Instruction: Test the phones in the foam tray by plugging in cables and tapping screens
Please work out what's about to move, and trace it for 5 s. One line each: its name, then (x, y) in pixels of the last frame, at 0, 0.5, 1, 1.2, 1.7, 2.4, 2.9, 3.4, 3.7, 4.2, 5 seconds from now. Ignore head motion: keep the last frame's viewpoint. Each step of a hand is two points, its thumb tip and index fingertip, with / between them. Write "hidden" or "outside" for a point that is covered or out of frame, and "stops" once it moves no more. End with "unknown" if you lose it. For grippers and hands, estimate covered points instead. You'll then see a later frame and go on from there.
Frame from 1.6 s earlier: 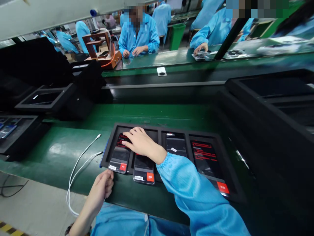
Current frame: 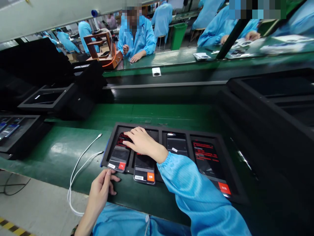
right hand: (123, 143)/(124, 135) (123, 143)/(124, 135) (123, 143)/(124, 135) (123, 143)/(124, 135) (122, 144)/(123, 136) (118, 149)/(123, 137) (117, 149)/(123, 137) (116, 150)/(123, 138) (117, 150)/(124, 139) stops

